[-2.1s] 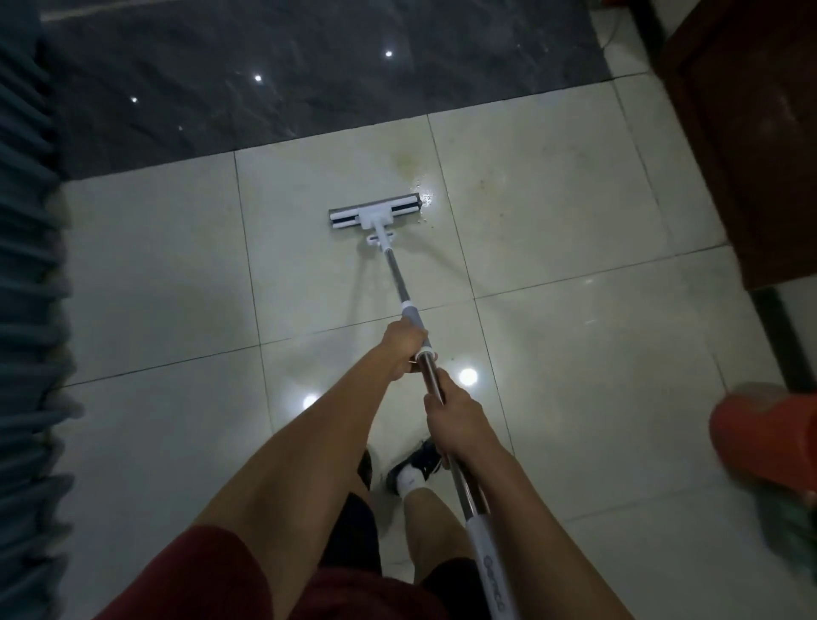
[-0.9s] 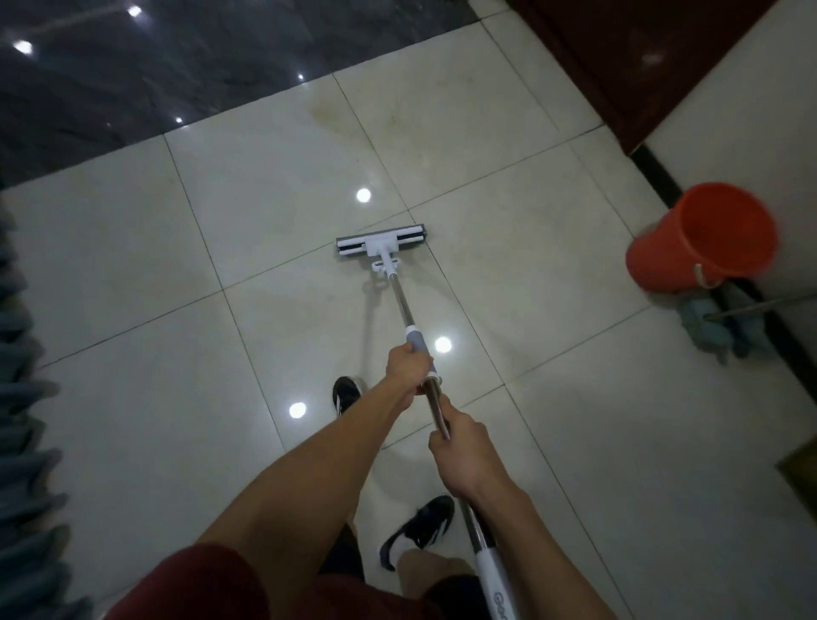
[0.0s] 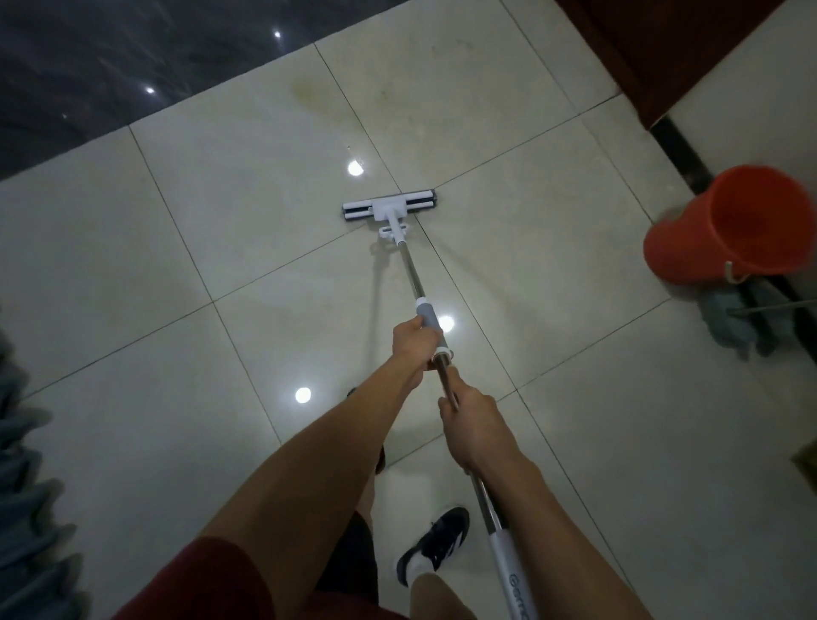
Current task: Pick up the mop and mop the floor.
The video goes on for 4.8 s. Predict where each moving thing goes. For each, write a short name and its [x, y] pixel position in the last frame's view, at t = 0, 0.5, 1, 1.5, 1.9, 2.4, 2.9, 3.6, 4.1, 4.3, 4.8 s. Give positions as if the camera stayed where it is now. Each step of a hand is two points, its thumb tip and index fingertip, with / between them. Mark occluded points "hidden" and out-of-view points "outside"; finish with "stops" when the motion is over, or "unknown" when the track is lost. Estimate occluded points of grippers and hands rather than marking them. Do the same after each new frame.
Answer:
white sponge mop with metal pole: [440, 355] [385, 217] [375, 86] outside outside outside [349, 86] [340, 234] [374, 344] [404, 405] [479, 504]
left hand: [438, 342]/[437, 327] [386, 215]/[387, 207] [375, 99]/[376, 88] outside outside outside [351, 85]/[351, 93] [345, 231]/[344, 230] [377, 332]/[374, 328] [403, 380]/[404, 384] [473, 472]/[475, 470]
right hand: [445, 393]/[448, 356] [378, 229]/[384, 204] [368, 83]/[375, 69] outside outside outside [357, 109]/[353, 77] [337, 273]/[344, 226] [376, 401]/[383, 342] [410, 470]/[415, 404] [487, 588]/[495, 516]

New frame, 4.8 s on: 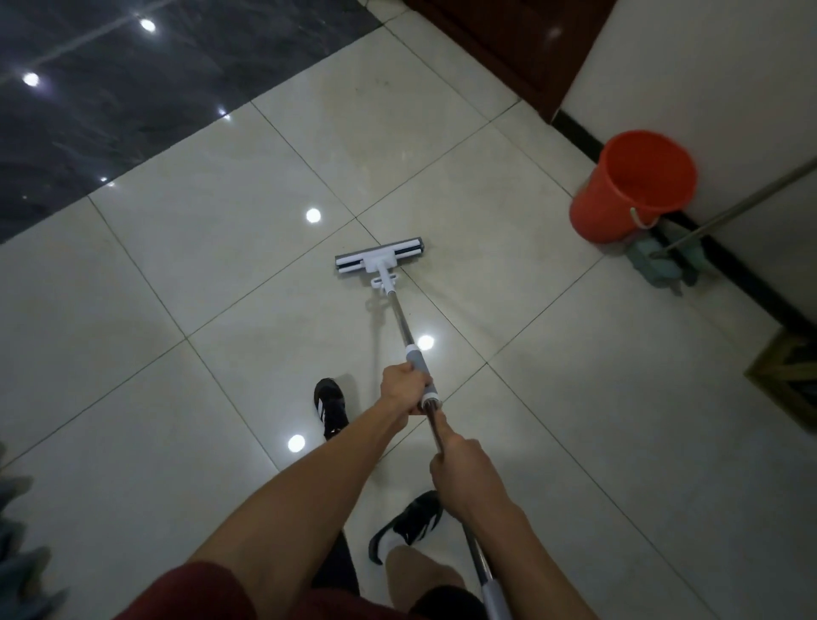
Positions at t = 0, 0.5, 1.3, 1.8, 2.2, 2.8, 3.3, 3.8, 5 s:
white sponge mop with metal pole: [430, 400] [409, 322] [376, 137] [369, 51] outside outside outside [412, 65] [372, 175]
left hand: [425, 384]/[427, 382] [404, 308]/[407, 311] [377, 143]/[378, 146] [369, 60]/[368, 66] [344, 2]/outside outside outside [412, 72]/[412, 67] [382, 175]/[380, 177]
right hand: [442, 454]/[439, 397] [407, 343]/[414, 315] [371, 126]/[375, 121] [366, 30]/[368, 30] outside outside outside [415, 61]/[417, 63] [364, 185]/[378, 174]

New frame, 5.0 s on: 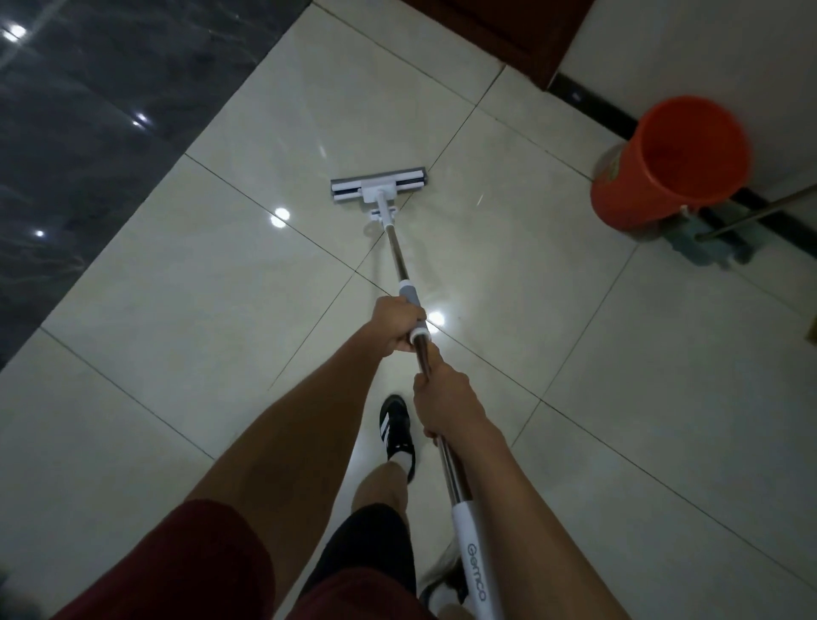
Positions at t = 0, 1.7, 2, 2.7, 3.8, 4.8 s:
white sponge mop with metal pole: [419, 335] [521, 490] [494, 369] [501, 149] outside [554, 233]
left hand: [426, 320]/[422, 321] [513, 462]/[519, 464] [492, 348]/[491, 347] [492, 146]/[494, 149] outside/[450, 6] [544, 229]/[547, 227]
right hand: [423, 373]/[430, 339] [530, 546]/[535, 496] [499, 408]/[503, 375] [511, 156]/[507, 146] outside [581, 259]/[561, 239]

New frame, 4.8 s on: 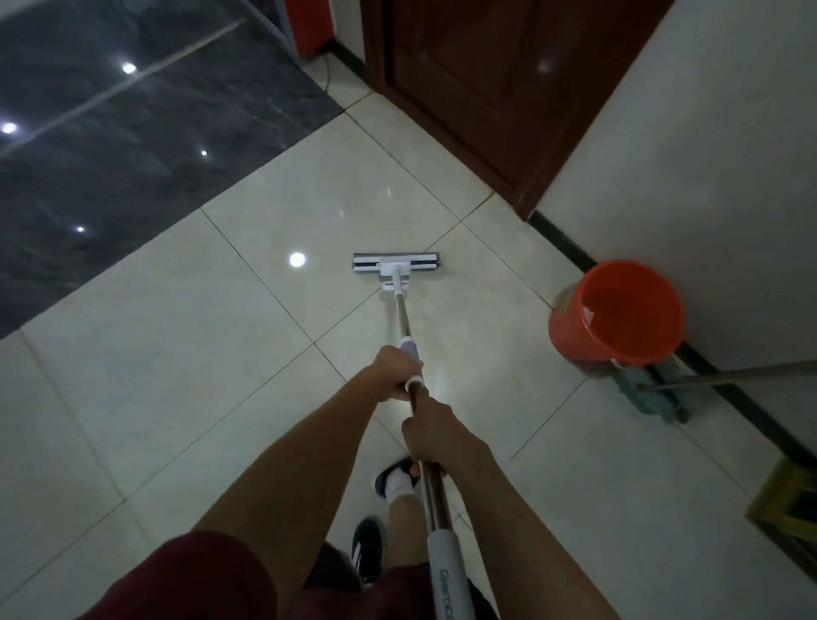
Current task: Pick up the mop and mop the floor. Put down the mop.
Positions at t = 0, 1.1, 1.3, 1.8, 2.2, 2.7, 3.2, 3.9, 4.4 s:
white sponge mop with metal pole: [415, 384] [526, 565] [566, 561] [626, 439] [622, 309] [657, 189] [687, 95] outside outside
left hand: [419, 374]/[420, 373] [496, 550]/[503, 517] [543, 545]/[533, 519] [577, 419]/[584, 422] [584, 319]/[579, 314] [618, 225]/[617, 212] [655, 143]/[643, 136] [713, 35]/[703, 32] [728, 19]/[721, 7]
right hand: [414, 420]/[414, 393] outside outside [766, 496]/[769, 472] [764, 266]/[756, 262] [783, 82]/[771, 87] outside outside outside

